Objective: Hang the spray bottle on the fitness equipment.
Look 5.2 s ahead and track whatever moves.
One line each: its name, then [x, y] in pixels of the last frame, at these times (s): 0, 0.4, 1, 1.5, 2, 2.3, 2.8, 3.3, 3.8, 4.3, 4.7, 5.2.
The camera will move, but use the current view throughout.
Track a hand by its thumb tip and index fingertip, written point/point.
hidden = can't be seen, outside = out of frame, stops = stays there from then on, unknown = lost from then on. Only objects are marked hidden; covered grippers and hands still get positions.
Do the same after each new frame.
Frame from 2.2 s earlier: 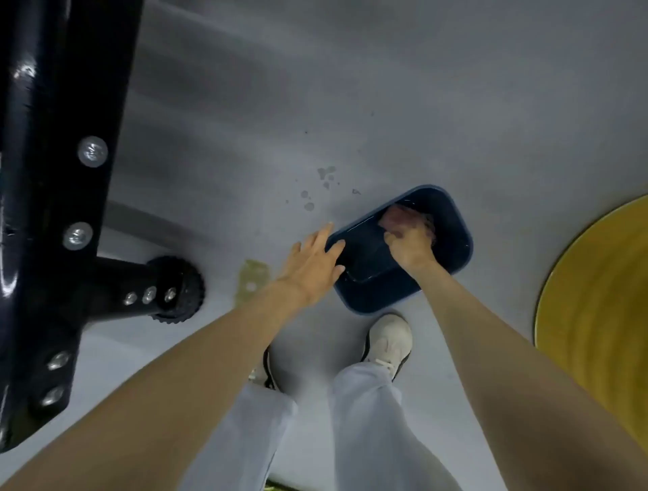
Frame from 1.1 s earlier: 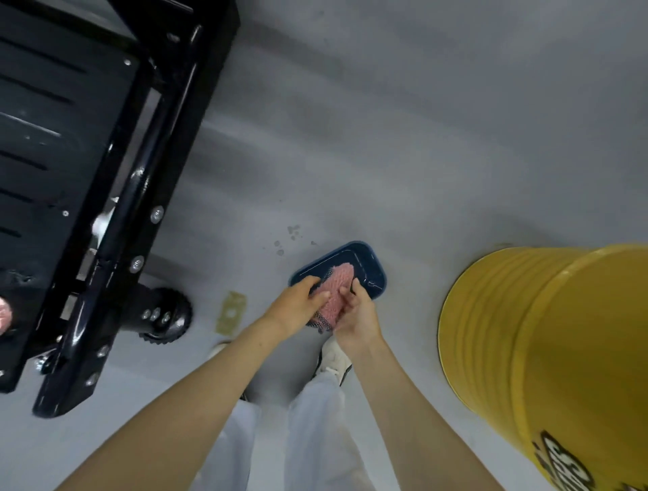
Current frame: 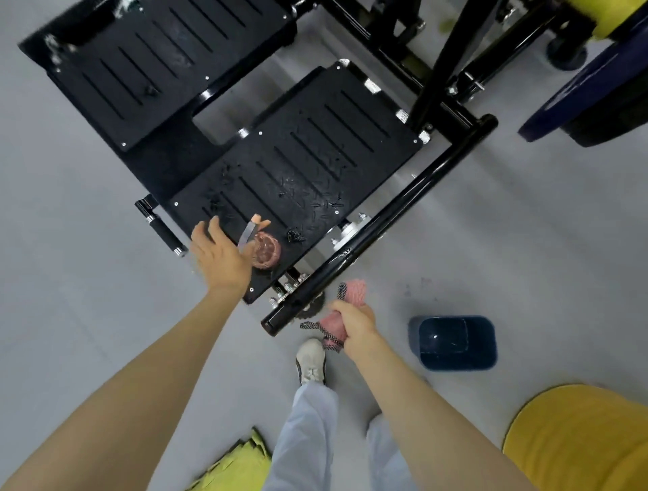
pink rag with dark trim: [339, 316] [341, 310] [416, 225] hidden hidden hidden hidden hidden hidden hidden hidden hidden
translucent pink spray bottle: [261, 247] [273, 247] [375, 146] hidden hidden hidden hidden hidden hidden hidden hidden hidden
left hand: [251, 242]/[216, 222] [264, 232]/[260, 240] outside/[387, 21] unknown
right hand: [327, 308]/[338, 309] [333, 298]/[330, 303] [403, 197]/[399, 199] unknown

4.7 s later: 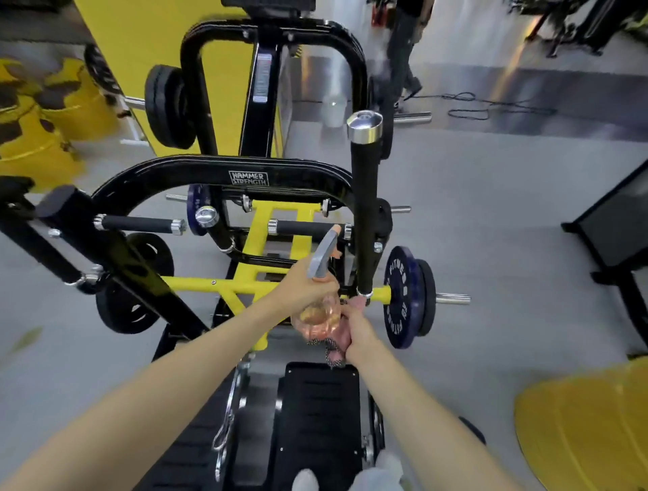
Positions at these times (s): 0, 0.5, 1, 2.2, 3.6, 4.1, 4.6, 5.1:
pink rag with dark trim: [340, 335] [347, 325] [366, 307] [392, 341] [407, 241] [406, 236] [418, 265] [405, 313]
translucent pink spray bottle: [318, 302] [338, 348] [354, 389] [322, 404] [437, 140] [430, 142] [411, 151] [411, 151]
left hand: [334, 290]/[326, 291] [340, 264]/[347, 238] [345, 250]/[348, 235] [336, 328]/[335, 316] [418, 178]/[407, 147] [407, 183]/[400, 148] [361, 203]/[361, 198] [358, 309]/[350, 321]
right hand: [333, 310]/[324, 311] [338, 295]/[331, 299] [359, 279]/[360, 282] [388, 318]/[386, 334] [397, 216]/[404, 230] [397, 213]/[400, 222] [409, 239]/[409, 253] [389, 296]/[391, 305]

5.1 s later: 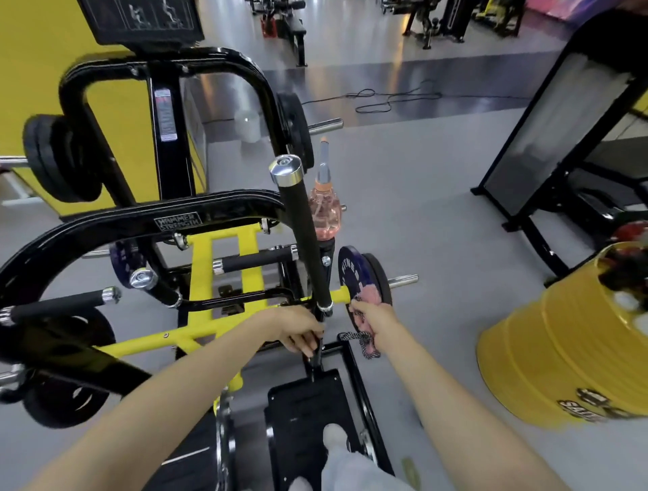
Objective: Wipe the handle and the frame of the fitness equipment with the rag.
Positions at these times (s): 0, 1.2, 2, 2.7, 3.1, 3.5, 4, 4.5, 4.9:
pink rag with dark trim: [367, 316] [279, 288] [265, 233] [305, 259] [314, 293] [309, 321] [321, 317] [304, 285] [284, 238]
left hand: [325, 326]/[320, 340] [266, 262]/[265, 260] [259, 206]/[261, 194] [283, 236]/[295, 225] [296, 275]/[310, 266] [306, 299]/[310, 302] [313, 300]/[319, 299] [299, 264]/[302, 263] [281, 207]/[286, 204]
right hand: [348, 304]/[353, 312] [279, 289]/[285, 318] [299, 157]/[288, 168] [279, 154]/[268, 147] [284, 156]/[274, 145] [282, 156]/[272, 148] [276, 152]/[271, 149] [276, 149]/[264, 147] [274, 157]/[262, 182]

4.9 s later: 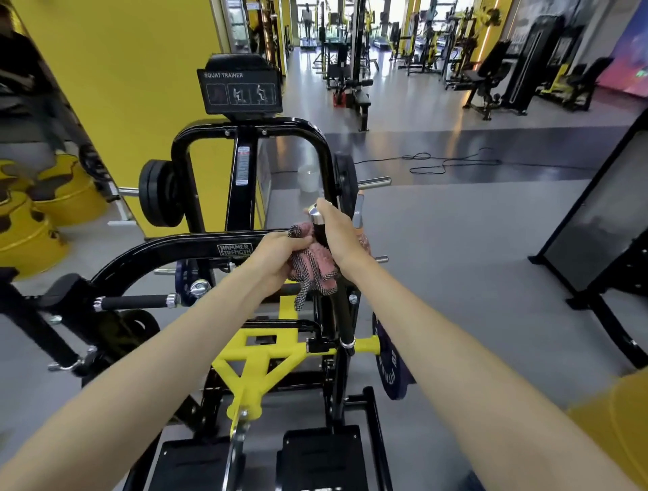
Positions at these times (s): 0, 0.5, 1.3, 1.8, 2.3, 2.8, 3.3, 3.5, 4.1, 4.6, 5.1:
pink rag with dark trim: [313, 267] [324, 222] [333, 250] [323, 293] [333, 332] [328, 339] [334, 310] [337, 295] [350, 231] [348, 226] [347, 270]
left hand: [314, 242]/[318, 240] [311, 243]/[318, 216] [332, 245]/[336, 239] [347, 305]/[352, 298] [327, 359]/[345, 345] [338, 353]/[347, 352] [331, 322]/[344, 314] [336, 278]/[338, 275] [346, 237]/[338, 219] [311, 185]/[315, 184] [321, 180]/[328, 188]
right hand: [313, 203]/[303, 222] [316, 198]/[303, 228] [315, 201]/[315, 229] [314, 201]/[302, 222] [313, 200]/[303, 226] [316, 200]/[302, 224] [312, 198]/[300, 227] [309, 202]/[303, 233] [367, 232]/[357, 247] [351, 206]/[350, 207] [339, 245]/[334, 251]

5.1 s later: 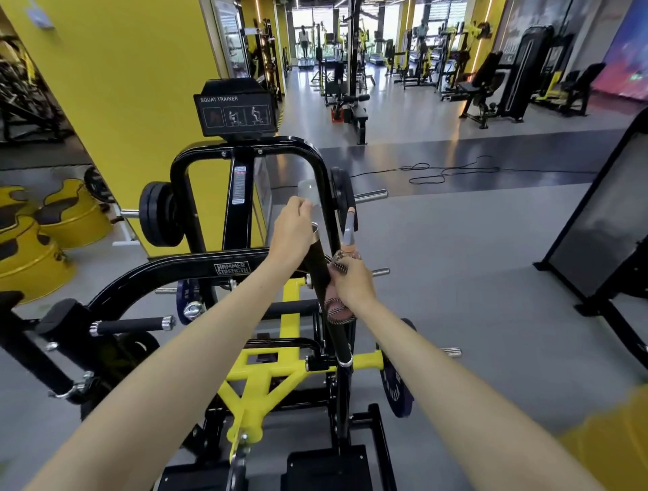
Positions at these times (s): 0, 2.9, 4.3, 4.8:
pink rag with dark trim: [338, 289] [336, 268] [313, 308] [338, 348]
left hand: [307, 200]/[315, 207] [304, 225]/[305, 227] [307, 298]/[324, 297] [332, 335]/[342, 347]
right hand: [329, 263]/[324, 270] [337, 255]/[320, 243] [278, 195]/[296, 205] [295, 212]/[296, 228]

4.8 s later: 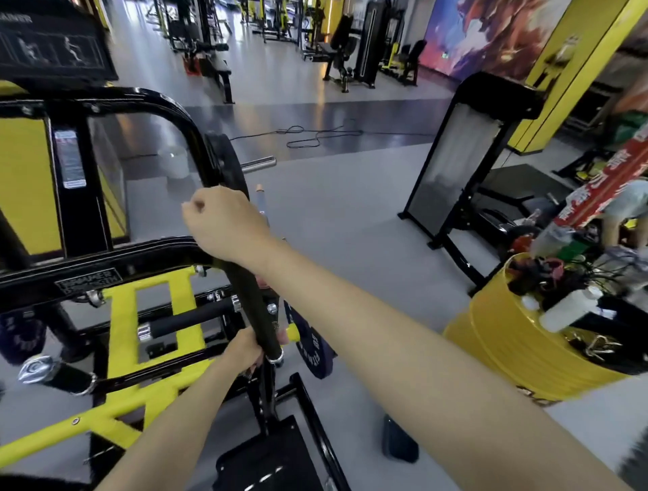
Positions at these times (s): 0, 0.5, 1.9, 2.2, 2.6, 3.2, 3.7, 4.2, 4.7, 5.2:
pink rag with dark trim: [267, 349] [252, 368] [255, 219] [258, 247] [266, 359] [266, 370] [275, 351] [268, 385] [306, 381] [281, 349]
left hand: [258, 337]/[272, 346] [257, 339]/[259, 345] [220, 224]/[240, 212] [224, 251]/[247, 229] [247, 376]/[261, 345] [263, 368]/[270, 361] [272, 344]/[275, 344] [262, 375]/[266, 365] [308, 384]/[310, 375] [256, 404]/[256, 395]
right hand: [191, 201]/[198, 224] [184, 199]/[201, 225] [247, 232]/[236, 250] [256, 236]/[242, 253] [274, 282]/[269, 286] [306, 362]/[296, 356] [305, 360]/[291, 362] [280, 379]/[279, 380] [285, 367]/[286, 379] [288, 348]/[267, 347]

